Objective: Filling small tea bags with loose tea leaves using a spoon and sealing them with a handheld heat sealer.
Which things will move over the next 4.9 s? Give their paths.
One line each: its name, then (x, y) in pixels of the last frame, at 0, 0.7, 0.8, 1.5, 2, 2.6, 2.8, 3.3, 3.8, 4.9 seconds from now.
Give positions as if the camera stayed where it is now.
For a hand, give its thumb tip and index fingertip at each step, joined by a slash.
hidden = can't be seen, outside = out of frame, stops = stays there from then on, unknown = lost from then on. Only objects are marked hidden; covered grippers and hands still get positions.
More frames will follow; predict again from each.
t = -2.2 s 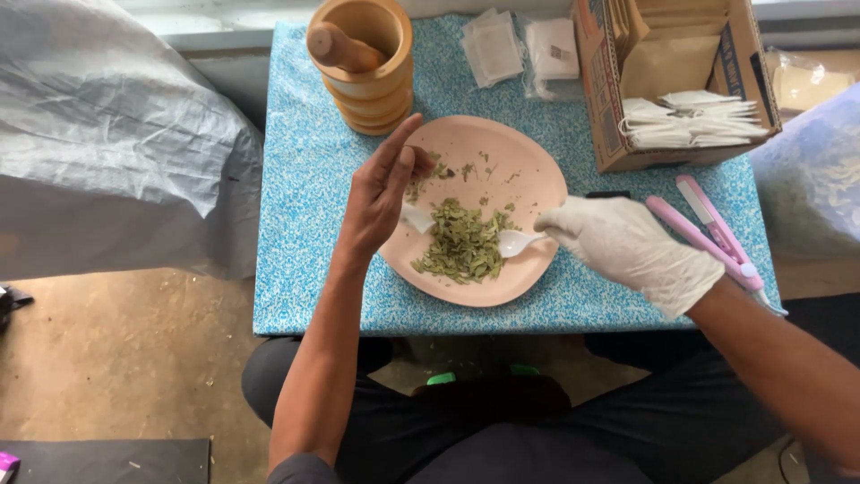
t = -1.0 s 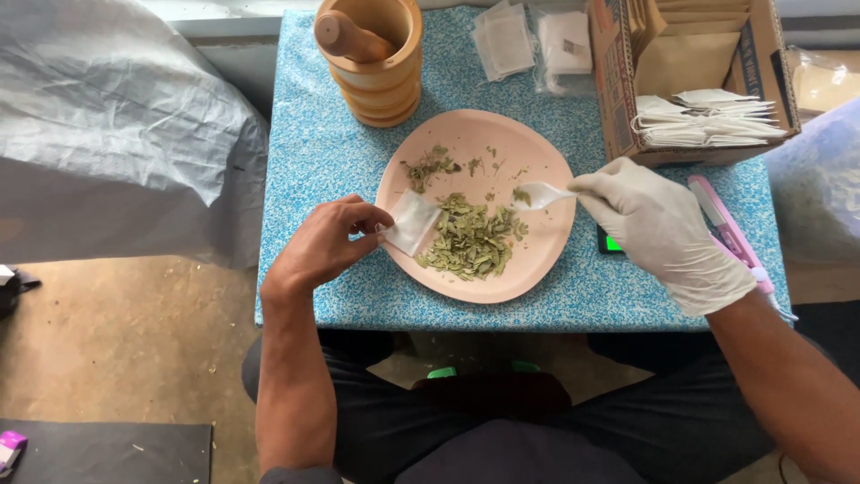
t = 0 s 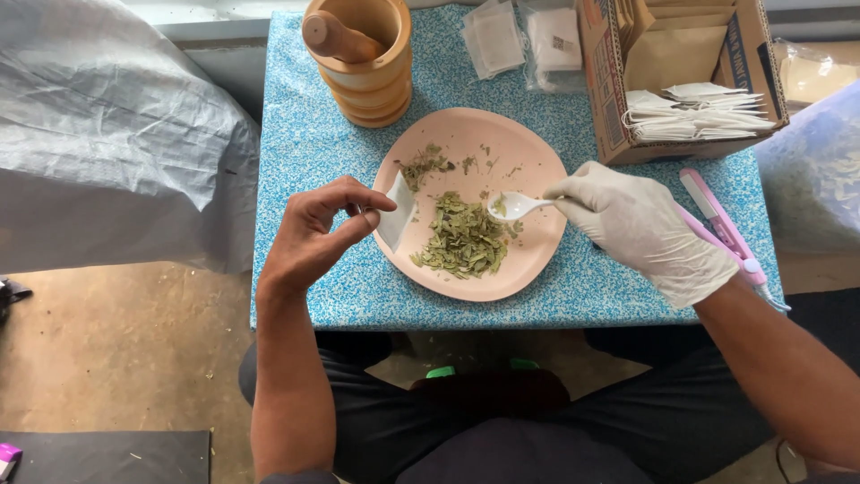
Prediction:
white drawstring tea bag: (396, 211) (419, 196) (415, 190) (406, 205) (429, 208) (450, 183) (451, 185) (389, 162) (385, 168) (367, 175)
white plastic spoon: (532, 203) (525, 197) (535, 199) (509, 197) (562, 216) stops
left hand: (377, 218)/(393, 203) (405, 197)/(414, 184) (400, 192)/(407, 177) (390, 181)/(378, 137) (414, 183)/(401, 140) (442, 197)/(450, 177) (441, 196)/(445, 176) (365, 168)/(375, 152) (380, 175)/(374, 165) (371, 176)/(353, 178)
right hand: (563, 195)/(550, 201) (558, 196)/(545, 188) (563, 201)/(552, 192) (526, 205)/(528, 198) (440, 239)/(443, 201) (455, 181)/(453, 176) (468, 180)/(462, 172) (476, 198)/(462, 198) (470, 208)/(469, 202) (437, 145)/(443, 139)

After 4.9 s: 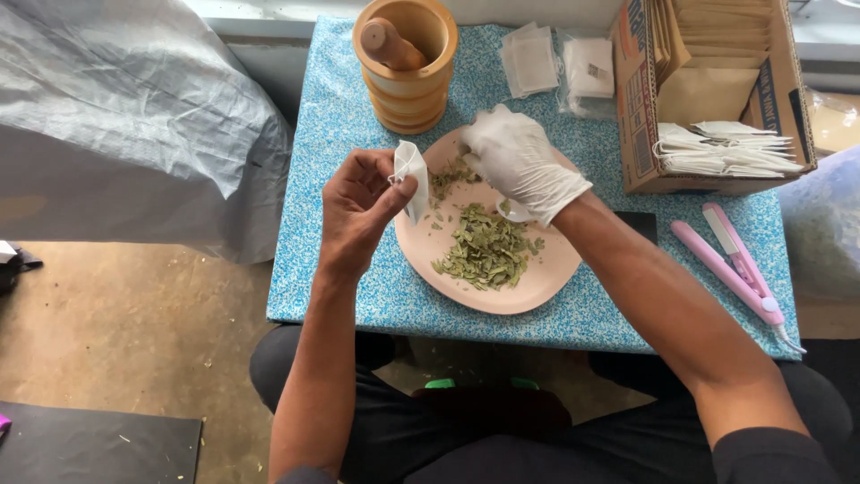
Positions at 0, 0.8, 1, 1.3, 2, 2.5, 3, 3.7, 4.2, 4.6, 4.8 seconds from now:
white drawstring tea bag: (411, 179) (441, 183) (446, 185) (449, 189) (472, 218) (476, 228) (479, 222) (446, 187) (450, 192) (467, 208) (476, 217)
white plastic spoon: (521, 214) (535, 214) (544, 206) (564, 219) (561, 220) (548, 207) (515, 208) (563, 283) (545, 255) (565, 231) (573, 210)
left hand: (414, 180)/(395, 180) (448, 197)/(429, 190) (451, 203)/(434, 185) (449, 209)/(431, 166) (473, 236)/(484, 178) (483, 248)/(496, 197) (484, 250)/(492, 192) (454, 211)/(445, 163) (460, 215)/(450, 159) (475, 232)/(476, 173) (483, 243)/(485, 190)
right hand: (468, 158)/(475, 153) (541, 222)/(552, 209) (554, 205)/(563, 202) (596, 199)/(600, 220) (575, 220)/(580, 218) (566, 199)/(555, 195) (566, 174)/(560, 209) (574, 283)/(590, 286) (558, 255)/(554, 252) (580, 236)/(571, 229) (589, 216)/(576, 197)

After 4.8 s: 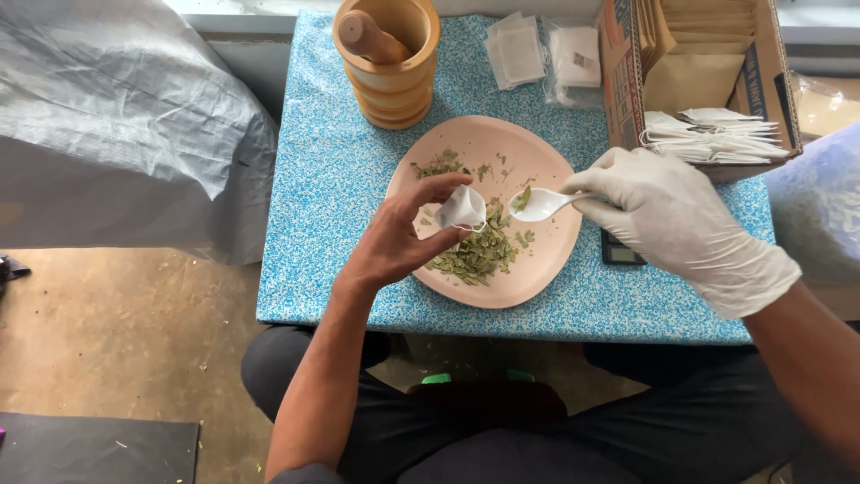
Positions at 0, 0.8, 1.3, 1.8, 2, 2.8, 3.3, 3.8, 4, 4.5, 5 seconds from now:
white drawstring tea bag: (462, 208) (459, 209) (403, 164) (413, 164) (414, 165) (434, 184) (440, 195) (443, 204) (443, 204) (437, 203) (435, 201)
white plastic spoon: (560, 199) (510, 190) (545, 182) (565, 189) (545, 180) (547, 192) (552, 189) (551, 195) (552, 186) (550, 269) (521, 255)
left hand: (469, 234)/(470, 181) (469, 234)/(470, 183) (419, 188)/(396, 140) (427, 190)/(403, 136) (428, 191)/(404, 136) (446, 208)/(433, 150) (446, 219)/(447, 169) (450, 224)/(453, 177) (450, 226)/(454, 176) (446, 223)/(448, 174) (445, 225)/(447, 165)
right hand: (575, 204)/(562, 186) (561, 156)/(558, 200) (561, 185)/(558, 171) (584, 190)/(576, 186) (565, 176)/(558, 180) (568, 191)/(552, 192) (563, 192)/(548, 180) (563, 196)/(548, 185) (567, 173)/(561, 178) (562, 269)/(558, 269) (539, 250)/(523, 248)

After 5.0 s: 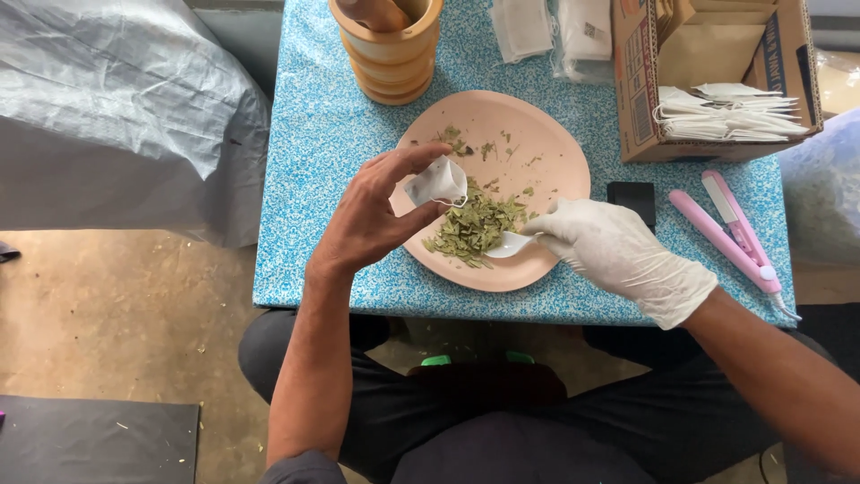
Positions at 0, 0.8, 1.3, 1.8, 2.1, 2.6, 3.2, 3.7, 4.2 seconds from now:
white drawstring tea bag: (437, 183) (442, 191) (458, 206) (457, 205) (458, 206) (435, 175) (433, 175) (439, 184) (461, 205)
white plastic spoon: (524, 239) (538, 225) (553, 187) (521, 184) (512, 188) (571, 225) (516, 250) (534, 230) (555, 189)
left hand: (446, 208)/(449, 144) (451, 214)/(455, 150) (465, 231)/(476, 173) (467, 230)/(477, 173) (465, 229)/(476, 175) (439, 199)/(437, 148) (434, 199)/(435, 138) (440, 208)/(445, 146) (466, 232)/(476, 177)
right hand: (543, 234)/(527, 232) (560, 220)/(544, 219) (574, 191)/(553, 175) (584, 158)/(568, 188) (574, 164)/(562, 200) (584, 226)/(585, 222) (535, 247)/(526, 242) (556, 230)/(536, 223) (584, 192)/(557, 179)

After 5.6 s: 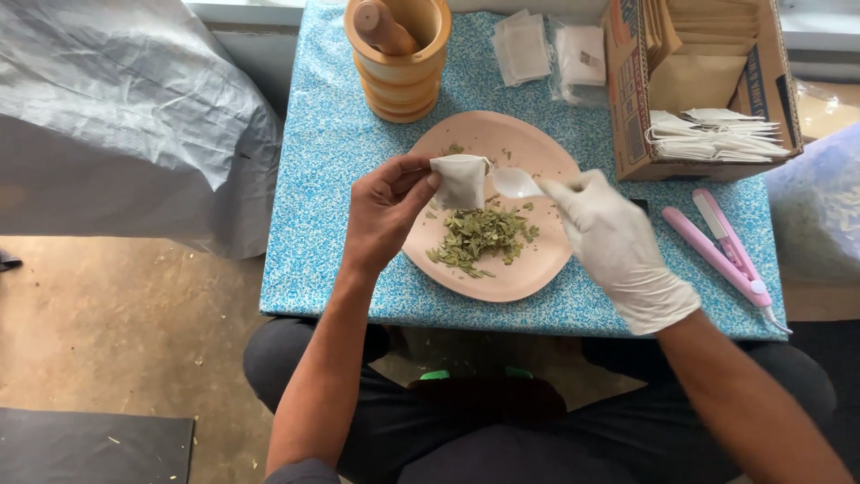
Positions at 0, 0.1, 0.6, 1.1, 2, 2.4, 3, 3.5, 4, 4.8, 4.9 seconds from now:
white drawstring tea bag: (458, 181) (461, 181) (487, 195) (488, 192) (480, 173) (425, 145) (422, 135) (418, 138) (441, 160) (474, 201) (475, 203)
white plastic spoon: (535, 188) (533, 202) hidden hidden hidden (520, 211) (496, 285) (491, 269) (519, 259) (568, 196) (565, 197)
left hand: (437, 181)/(439, 159) (440, 179)/(440, 158) (465, 193)/(465, 168) (476, 194)/(473, 184) (491, 215)/(486, 177) (438, 179)/(408, 131) (405, 162)/(400, 131) (398, 163)/(391, 121) (415, 174)/(424, 142) (466, 227)/(477, 189) (467, 229)/(479, 193)
right hand: (564, 204)/(544, 185) (557, 215)/(541, 191) (506, 205)/(516, 181) (492, 187)/(500, 180) (498, 187)/(500, 186) (533, 226)/(546, 205) (517, 286)/(503, 280) (505, 278)/(510, 266) (537, 270)/(540, 255) (610, 201)/(591, 183) (603, 203)/(582, 183)

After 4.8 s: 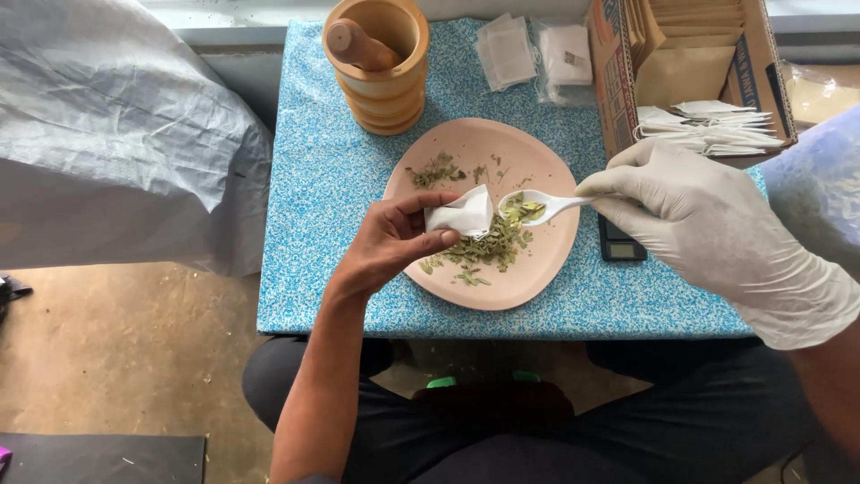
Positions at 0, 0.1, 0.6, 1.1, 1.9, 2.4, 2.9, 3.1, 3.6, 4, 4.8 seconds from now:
white drawstring tea bag: (461, 214) (462, 216) (471, 220) (481, 210) (460, 172) (475, 188) (475, 181) (459, 179) (435, 170) (455, 180) (521, 192)
white plastic spoon: (556, 203) (553, 204) (520, 204) (518, 215) (516, 229) (521, 239) stops
left hand: (454, 241)/(464, 200) (455, 243)/(467, 204) (469, 242)/(473, 208) (458, 238)/(467, 178) (439, 202)/(442, 165) (456, 205)/(461, 171) (455, 195)/(463, 173) (438, 189)/(447, 177) (417, 175)/(422, 168) (440, 182)/(445, 176) (498, 192)/(507, 185)
right hand: (598, 208)/(578, 190) (590, 210)/(568, 190) (575, 188)/(554, 193) (552, 146)/(557, 190) (520, 244)/(529, 219) (490, 183)/(493, 181) (494, 173)/(493, 172) (579, 157)/(563, 139) (673, 253)/(654, 238) (702, 230)/(678, 210) (538, 209)/(538, 191)

